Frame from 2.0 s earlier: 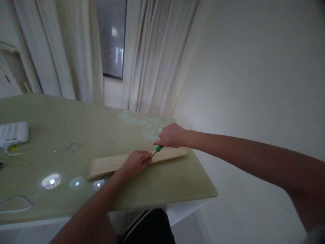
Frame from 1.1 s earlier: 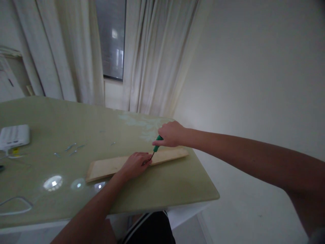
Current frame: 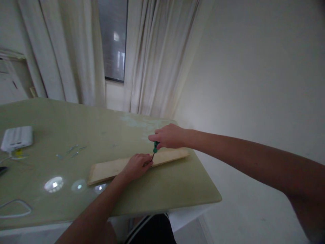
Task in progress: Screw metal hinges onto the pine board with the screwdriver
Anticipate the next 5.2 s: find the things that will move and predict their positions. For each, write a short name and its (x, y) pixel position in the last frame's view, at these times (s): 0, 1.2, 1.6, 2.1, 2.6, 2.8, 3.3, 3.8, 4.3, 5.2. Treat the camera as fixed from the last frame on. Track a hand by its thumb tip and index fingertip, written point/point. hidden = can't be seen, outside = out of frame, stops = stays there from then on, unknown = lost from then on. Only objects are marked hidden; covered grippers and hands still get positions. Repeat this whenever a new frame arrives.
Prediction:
right hand: (156, 148)/(154, 141) (152, 145)/(157, 139) (153, 143)/(160, 140) (152, 143)/(160, 140) (153, 146)/(159, 141) (157, 150)/(153, 141) (157, 151)/(156, 144) (160, 149)/(158, 142) (155, 147)/(154, 142) (151, 139)/(150, 137)

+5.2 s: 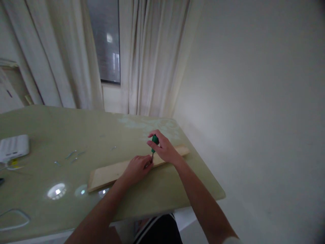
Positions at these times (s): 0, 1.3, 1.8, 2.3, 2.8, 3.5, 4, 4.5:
right hand: (149, 140)/(148, 137) (156, 147)/(155, 137) (152, 149)/(152, 139) (158, 145)/(152, 138) (159, 143)/(154, 136) (155, 147)/(154, 141) (154, 147)/(153, 139) (159, 143)/(152, 139)

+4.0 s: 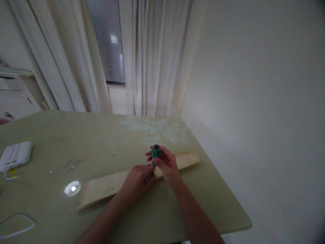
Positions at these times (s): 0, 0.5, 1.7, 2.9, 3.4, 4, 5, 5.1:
green-handled screwdriver: (154, 159) (155, 160) (155, 163) (158, 161) (156, 163) stops
right hand: (151, 160)/(151, 149) (157, 156)/(150, 149) (162, 153)/(151, 153) (154, 158)/(156, 152) (163, 152)/(153, 151) (166, 151)/(151, 152) (165, 159)/(152, 154) (161, 161)/(152, 153)

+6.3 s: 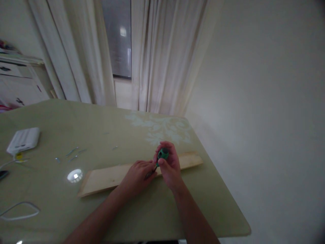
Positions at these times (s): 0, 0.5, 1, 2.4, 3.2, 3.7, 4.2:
right hand: (162, 159)/(161, 146) (158, 162)/(165, 153) (158, 163)/(166, 154) (169, 157)/(156, 154) (156, 166)/(154, 156) (156, 164)/(157, 153) (155, 158)/(164, 149)

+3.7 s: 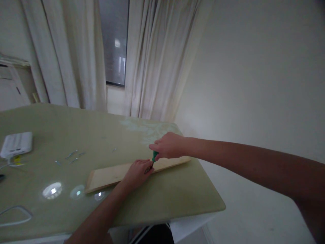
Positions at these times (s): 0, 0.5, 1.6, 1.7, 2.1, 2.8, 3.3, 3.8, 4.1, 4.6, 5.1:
green-handled screwdriver: (154, 157) (157, 158) (156, 155) (156, 156) (155, 156) (158, 159) (157, 159) (166, 141) (166, 145) (165, 148) (169, 149)
left hand: (152, 168)/(151, 171) (152, 168)/(152, 170) (152, 168)/(151, 171) (152, 168)/(151, 171) (152, 168)/(151, 172) (152, 170)/(151, 172) (152, 169)/(150, 172) (151, 172)/(151, 171) (151, 173)/(153, 171) (146, 170)/(146, 161) (143, 164)/(144, 160)
right hand: (155, 158)/(156, 150) (155, 153)/(161, 147) (158, 155)/(158, 148) (158, 156)/(158, 148) (155, 155)/(157, 147) (155, 159)/(162, 150) (155, 160)/(161, 152) (170, 133)/(170, 141) (168, 143)/(171, 146) (170, 142)/(169, 146) (175, 141)/(174, 147)

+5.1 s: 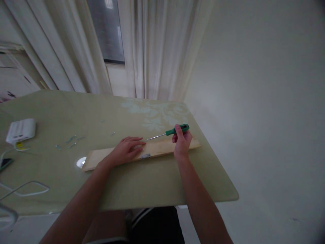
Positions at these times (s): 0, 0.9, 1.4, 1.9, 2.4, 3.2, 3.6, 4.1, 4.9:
green-handled screwdriver: (171, 132) (175, 131) (181, 131) (179, 132) (179, 132) (182, 137) (170, 183) (158, 182) (159, 185)
left hand: (142, 148)/(145, 144) (137, 159)/(146, 147) (139, 155)/(139, 156) (136, 158)/(140, 156) (137, 159)/(143, 153) (135, 156)/(145, 150) stops
right hand: (177, 123)/(177, 130) (183, 123)/(181, 130) (190, 123)/(187, 131) (188, 123)/(186, 130) (187, 123)/(185, 130) (188, 133)/(190, 138) (167, 188)/(167, 180) (157, 188)/(156, 177) (159, 189)/(158, 180)

